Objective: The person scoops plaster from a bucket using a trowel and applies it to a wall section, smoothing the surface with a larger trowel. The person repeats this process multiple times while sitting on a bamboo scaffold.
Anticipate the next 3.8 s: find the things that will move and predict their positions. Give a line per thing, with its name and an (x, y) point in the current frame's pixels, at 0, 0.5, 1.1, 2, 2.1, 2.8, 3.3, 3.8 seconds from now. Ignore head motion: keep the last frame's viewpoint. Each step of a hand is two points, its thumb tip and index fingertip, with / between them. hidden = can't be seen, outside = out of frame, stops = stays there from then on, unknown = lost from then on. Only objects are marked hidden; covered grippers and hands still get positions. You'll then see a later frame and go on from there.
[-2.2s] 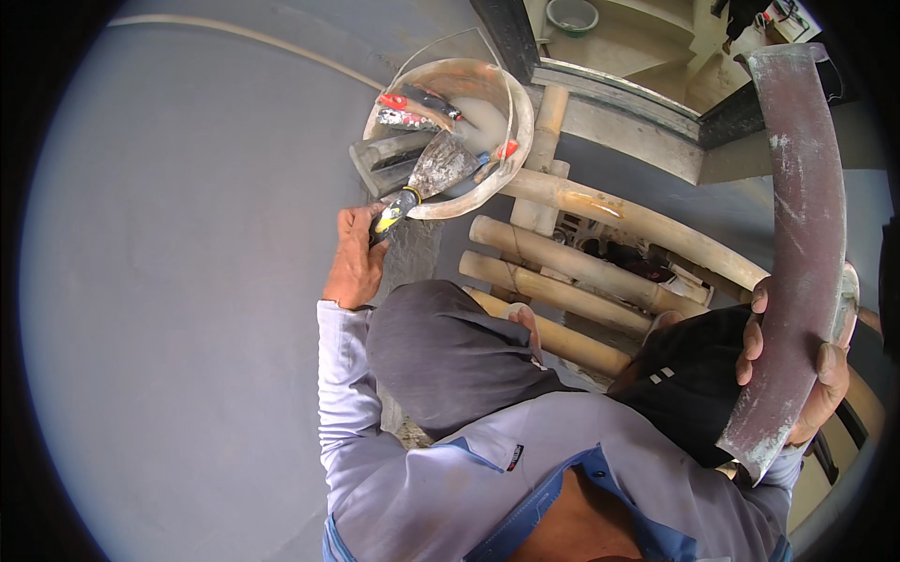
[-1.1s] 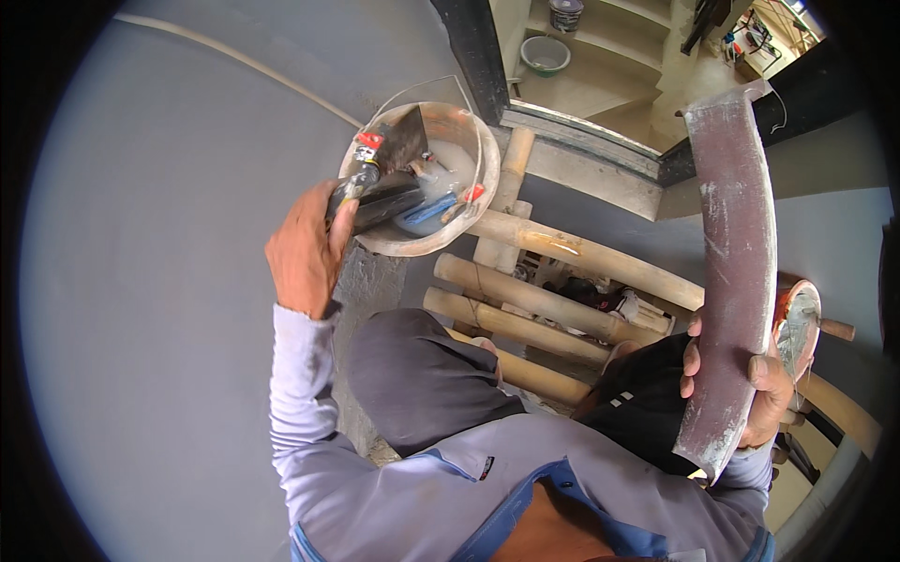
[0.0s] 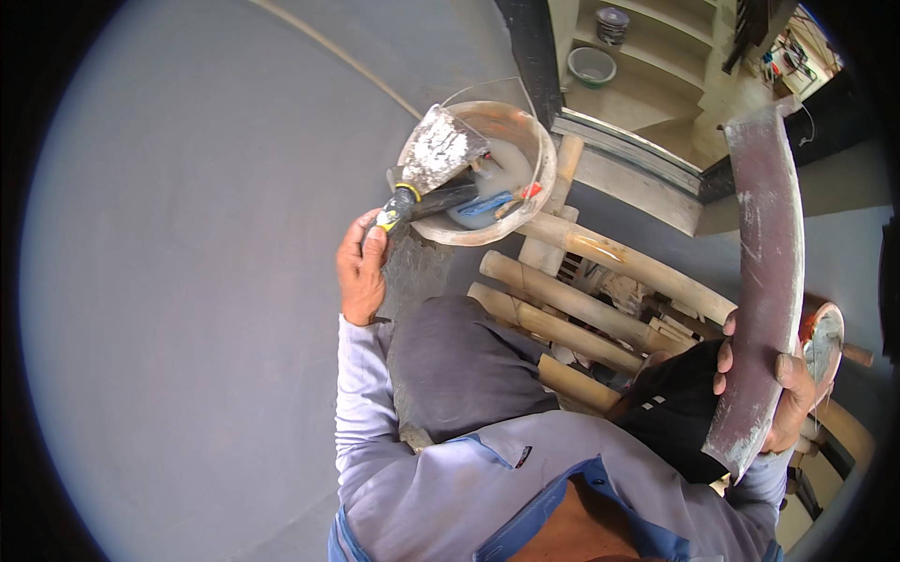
putty knife with black and yellow handle: (420, 176) (434, 126) (589, 111) (542, 146) (539, 147) (535, 135) (535, 135) hidden
long sanding float with maroon sandpaper: (768, 288) (768, 284) (780, 287) (795, 293) (794, 291) (792, 285) (732, 246) (673, 254)
left hand: (378, 230)/(385, 219) (382, 164)/(373, 152) (579, 92)/(568, 82) (535, 134)/(523, 140) (533, 134)/(522, 139) (551, 145)/(538, 138) (640, 206)/(637, 205) (216, 102)/(318, 84)
right hand: (787, 359)/(750, 297) (783, 369)/(743, 299) (793, 379)/(754, 311) (788, 387)/(755, 330) (786, 389)/(755, 332) (801, 376)/(762, 332) (760, 268)/(710, 294) (653, 214)/(624, 257)

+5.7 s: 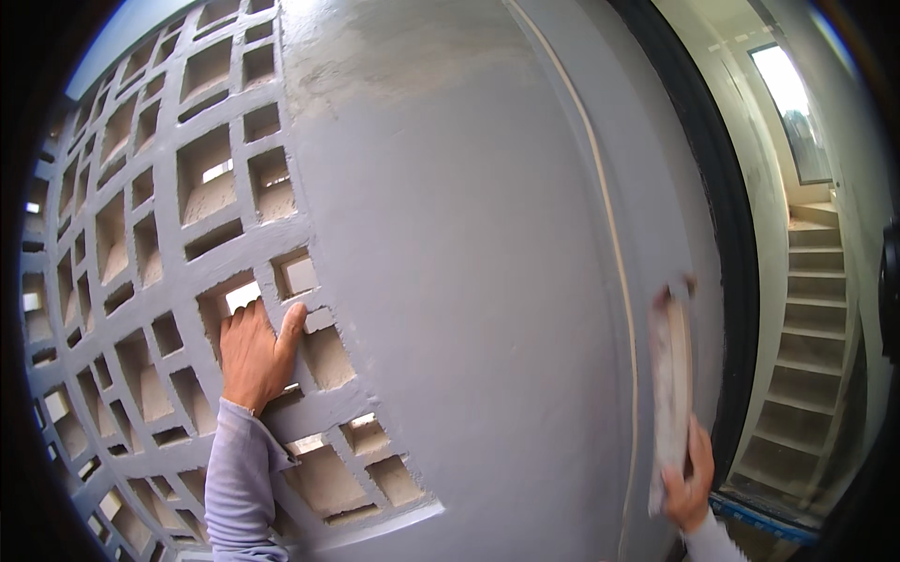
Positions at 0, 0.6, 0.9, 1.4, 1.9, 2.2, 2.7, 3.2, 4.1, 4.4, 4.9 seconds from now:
long sanding float with maroon sandpaper: (672, 398) (477, 142) (482, 143) (478, 113) (457, 177) (448, 149) (442, 150) (448, 119) (441, 172) (482, 134) (447, 124)
left hand: (295, 312)/(269, 317) (296, 311)/(266, 314) (293, 312)/(266, 314) (309, 306)/(273, 315) (304, 311)/(270, 317) (308, 309)/(272, 313) (314, 307)/(278, 314) (320, 301)/(286, 309) (316, 306)/(282, 314) stops
right hand: (665, 471)/(688, 421) (506, 193)/(493, 150) (495, 192)/(487, 153) (477, 138)/(475, 98) (465, 219)/(464, 165) (454, 188)/(452, 135) (447, 188)/(449, 133) (449, 150)/(450, 95) (452, 231)/(453, 170) (479, 154)/(491, 115) (458, 161)/(455, 112)

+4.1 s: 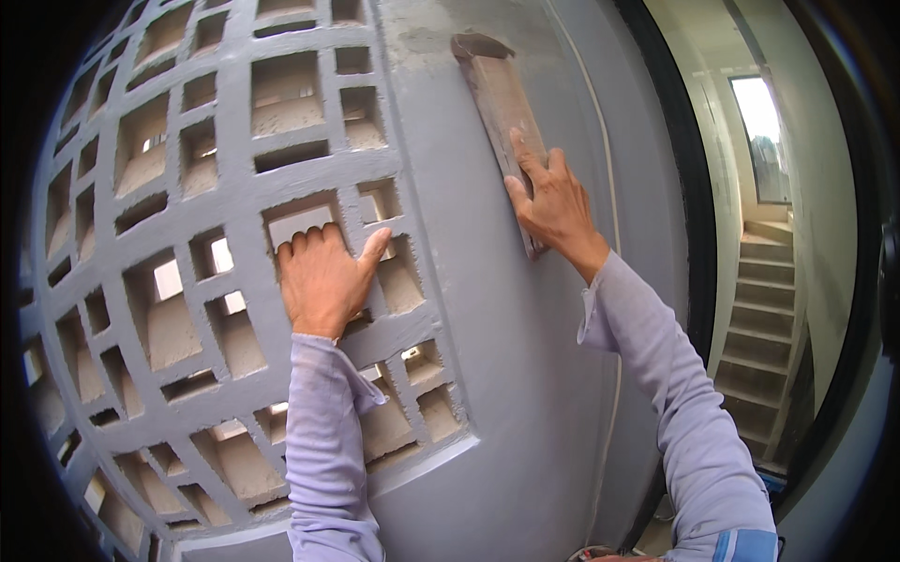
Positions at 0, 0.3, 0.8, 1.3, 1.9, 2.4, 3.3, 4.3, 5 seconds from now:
long sanding float with maroon sandpaper: (509, 138) (534, 116) (514, 102) (512, 89) (514, 113) (569, 130) (566, 83) (564, 103) (567, 103)
right hand: (512, 185)/(517, 139) (532, 131)/(541, 103) (519, 133)/(519, 94) (510, 109)/(514, 73) (515, 140)/(518, 101) (566, 149)/(582, 123) (561, 87)/(571, 65) (553, 109)/(566, 85) (558, 111)/(572, 87)

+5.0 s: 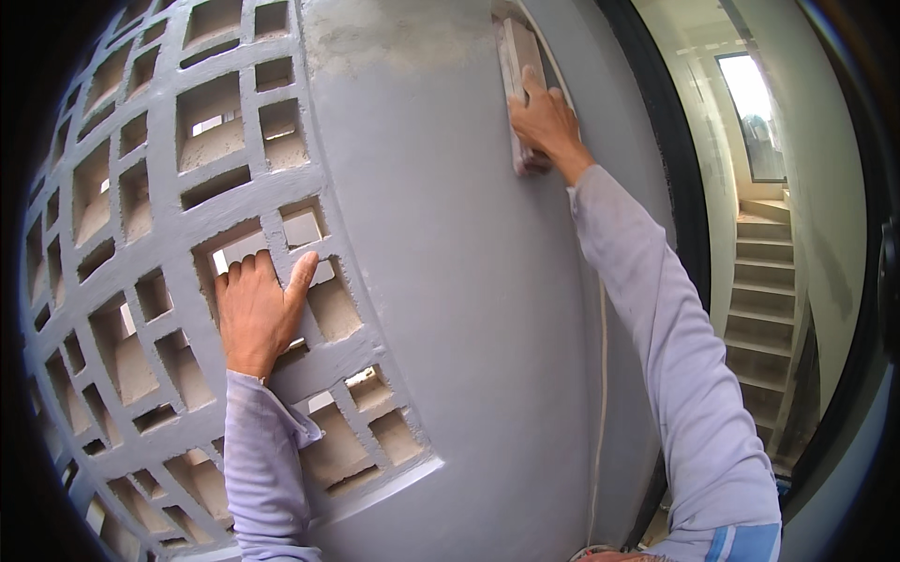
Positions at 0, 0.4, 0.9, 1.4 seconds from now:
long sanding float with maroon sandpaper: (523, 91) (515, 91) (496, 103) (478, 112)
right hand: (513, 101)/(527, 73) (505, 105)/(518, 74) (492, 112)/(509, 80) (473, 128)/(488, 92)

